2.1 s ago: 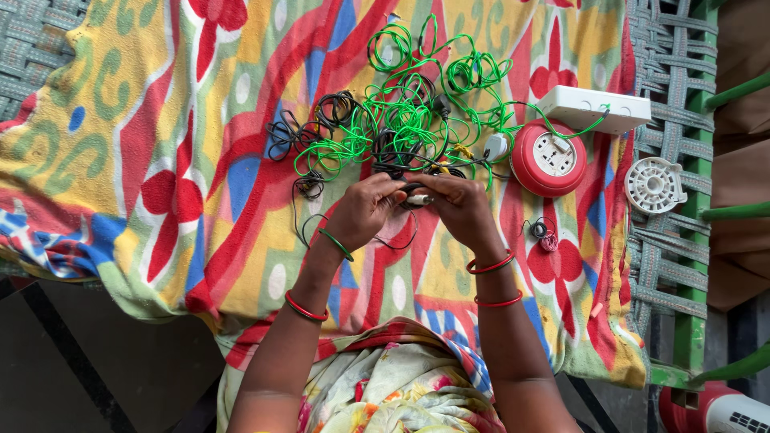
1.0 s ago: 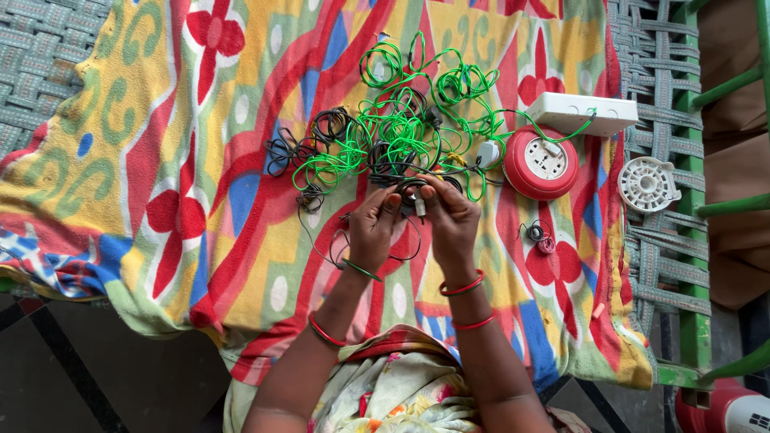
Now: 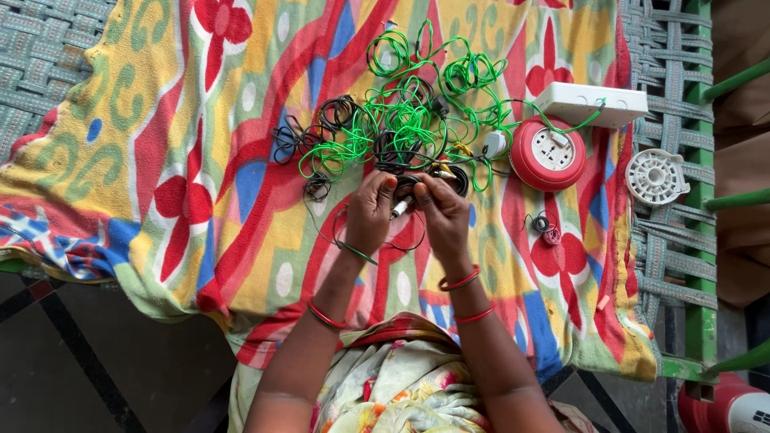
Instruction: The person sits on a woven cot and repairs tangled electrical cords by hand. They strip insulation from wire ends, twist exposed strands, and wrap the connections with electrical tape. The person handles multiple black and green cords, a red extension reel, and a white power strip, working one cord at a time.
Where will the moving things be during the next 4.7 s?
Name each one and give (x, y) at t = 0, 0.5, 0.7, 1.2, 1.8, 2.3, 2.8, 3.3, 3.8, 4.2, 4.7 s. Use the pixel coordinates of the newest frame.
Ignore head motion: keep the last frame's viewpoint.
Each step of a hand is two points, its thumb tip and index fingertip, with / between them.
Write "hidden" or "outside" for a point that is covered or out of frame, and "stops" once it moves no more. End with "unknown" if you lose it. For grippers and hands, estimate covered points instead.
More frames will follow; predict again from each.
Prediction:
black cable bundle with white plug: (405, 194) (414, 191) (415, 192) (424, 191) (430, 209) (421, 195) (427, 189) (421, 203) (419, 192) (420, 194) (407, 183)
left hand: (394, 177)/(397, 185) (413, 187)/(414, 177) (412, 194)/(413, 182) (416, 188)/(417, 178) (418, 206)/(425, 197) (411, 187)/(410, 181) (418, 187)/(419, 171) (414, 199)/(416, 188) (413, 190)/(417, 177) (419, 193)/(424, 172) (401, 176)/(407, 164)
right hand: (419, 188)/(414, 173) (430, 178)/(428, 167) (427, 186)/(425, 174) (434, 180)/(432, 170) (439, 199)/(428, 188) (433, 191)/(430, 177) (439, 184)/(435, 174) (426, 191)/(418, 186) (437, 187)/(429, 177) (431, 185)/(429, 175) (419, 175)/(414, 164)

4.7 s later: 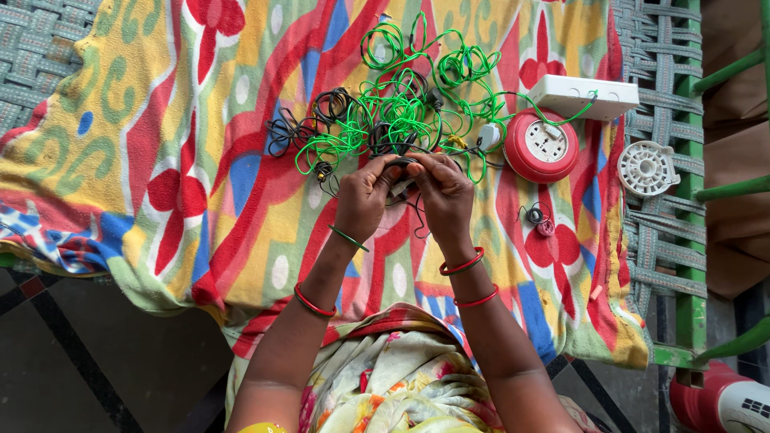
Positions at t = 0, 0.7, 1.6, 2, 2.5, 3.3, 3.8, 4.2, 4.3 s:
black cable bundle with white plug: (402, 176) (342, 169) (314, 187) (312, 205) (326, 198) (355, 200) (393, 196) (434, 195) (459, 195)
left hand: (396, 168)/(402, 157) (335, 153)/(348, 152) (307, 176)/(316, 173) (309, 195)/(311, 198) (318, 192)/(322, 183) (348, 192)/(349, 184) (388, 188)/(389, 175) (428, 188)/(423, 167) (451, 183)/(439, 159)
right hand: (413, 167)/(409, 156) (380, 191)/(387, 161) (379, 202)/(379, 195) (402, 198)/(401, 190) (362, 205)/(368, 176) (367, 189)/(372, 167) (391, 193)/(390, 166) (435, 193)/(428, 174) (459, 191)/(453, 175)

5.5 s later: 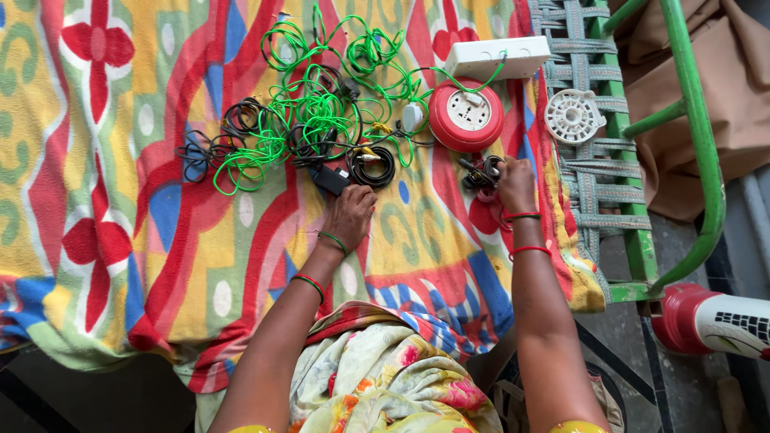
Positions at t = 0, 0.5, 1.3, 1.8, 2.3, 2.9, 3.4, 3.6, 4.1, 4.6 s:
black RCA cable with colored plugs: (371, 165) (371, 165) (370, 161) (371, 163) (370, 167) (321, 188) (325, 186) (324, 187) (320, 190) (324, 183)
black power adapter: (330, 180) (324, 174) (294, 168) (294, 165) (290, 160) (278, 165) stops
left hand: (373, 210)/(374, 197) (354, 195)/(345, 168) (314, 183)/(314, 166) (308, 181)/(307, 163) (315, 180)/(314, 173) (334, 172)/(337, 154) (332, 175)/(331, 149) (326, 176)/(326, 145) (314, 159)/(313, 136) (327, 175)/(333, 152)
right hand: (499, 159)/(504, 153) (477, 165)/(505, 150) (355, 189)/(357, 164) (363, 186)/(365, 172) (368, 181)/(367, 171) (347, 195)/(342, 185) (342, 195)/(337, 185) (342, 195)/(338, 187) (341, 195)/(335, 191) (336, 192)/(335, 186)

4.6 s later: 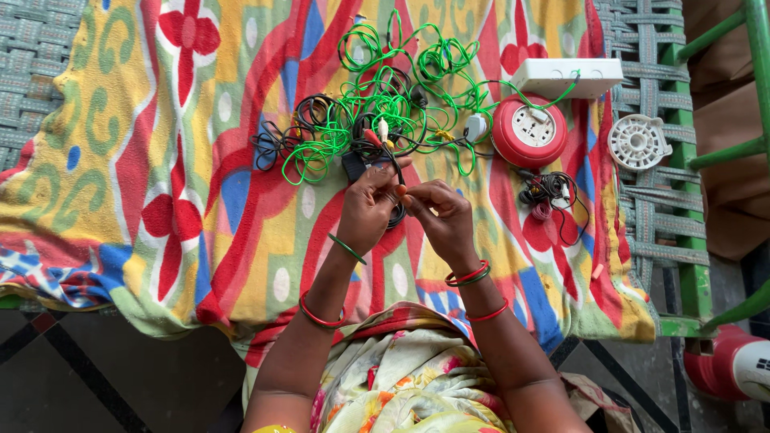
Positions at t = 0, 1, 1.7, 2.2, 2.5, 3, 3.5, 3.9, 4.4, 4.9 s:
black RCA cable with colored plugs: (392, 190) (403, 188) (394, 201) (412, 193) (416, 189) (401, 183) (397, 183) (415, 188) stops
left hand: (399, 183)/(407, 162) (396, 207)/(416, 163) (390, 186)/(398, 189) (396, 196)/(403, 187) (405, 204)/(410, 185) (398, 187)/(401, 176) (387, 178)/(386, 192) (404, 178)/(400, 183) (408, 189)/(420, 195) (410, 192)/(405, 182)
right hand: (406, 201)/(405, 195) (414, 192)/(407, 186) (436, 180)/(433, 168) (457, 171)/(444, 170) (454, 176)/(442, 171) (423, 187)/(415, 182) (400, 200)/(404, 196) (411, 187)/(411, 174) (431, 178)/(429, 170) (423, 188)/(420, 167)

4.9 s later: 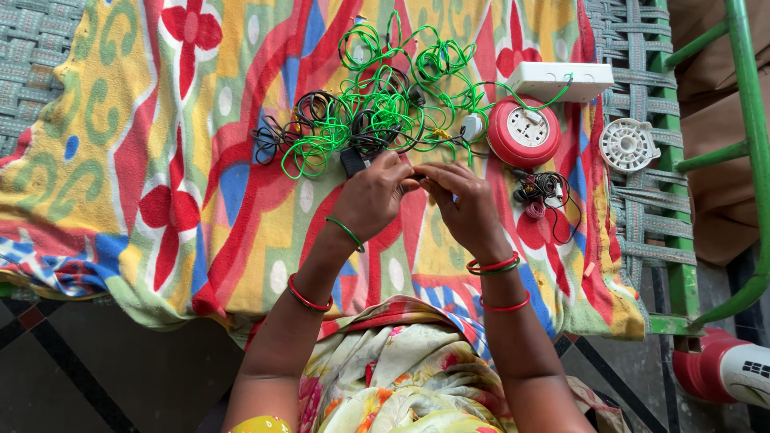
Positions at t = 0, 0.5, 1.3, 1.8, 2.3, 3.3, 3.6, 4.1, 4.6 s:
black RCA cable with colored plugs: (415, 177) (415, 182) (416, 196) (420, 194) (418, 186) (416, 200) (422, 196) (419, 195) (428, 197)
left hand: (413, 185)/(408, 175) (402, 179)/(410, 167) (412, 196)/(414, 186) (410, 196)/(419, 185) (411, 192)/(412, 181) (410, 199)/(413, 184) (399, 204)/(411, 188) (421, 199)/(423, 188) (404, 203)/(421, 188)
right hand: (426, 181)/(423, 159) (438, 181)/(434, 166) (429, 196)/(421, 174) (441, 185)/(435, 171) (431, 193)/(426, 171) (429, 194)/(424, 179) (445, 188)/(441, 177) (444, 187)/(440, 171) (452, 190)/(450, 176)

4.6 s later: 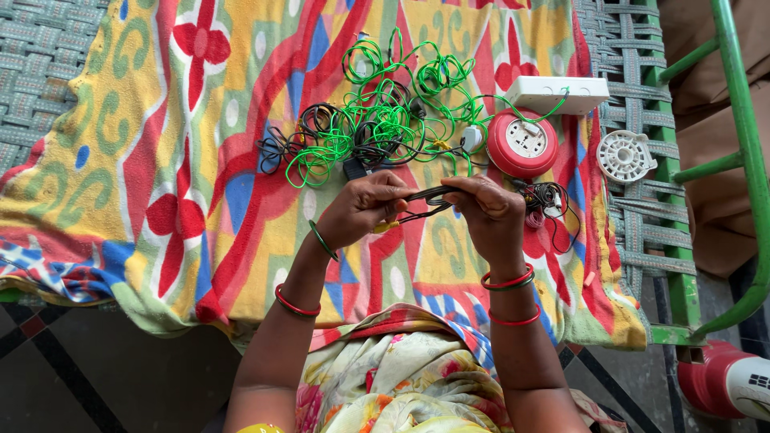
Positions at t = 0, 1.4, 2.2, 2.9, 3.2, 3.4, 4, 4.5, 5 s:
black RCA cable with colored plugs: (425, 202) (423, 201) (402, 196) (386, 180) (401, 191) (404, 197) (405, 198) (402, 200) (396, 200)
left hand: (402, 209)/(418, 193) (393, 208)/(408, 201) (409, 206)/(407, 192) (401, 194)/(387, 190) (390, 203)/(395, 192) (390, 202)/(397, 187) (395, 196)/(398, 186) (390, 196)/(404, 168) (387, 191)/(401, 176)
right hand: (447, 195)/(445, 182) (459, 185)/(451, 174) (441, 185)/(430, 181) (420, 196)/(414, 172) (410, 198)/(403, 164) (418, 194)/(403, 174) (421, 193)/(408, 182) (413, 202)/(400, 201) (409, 202)/(401, 196)

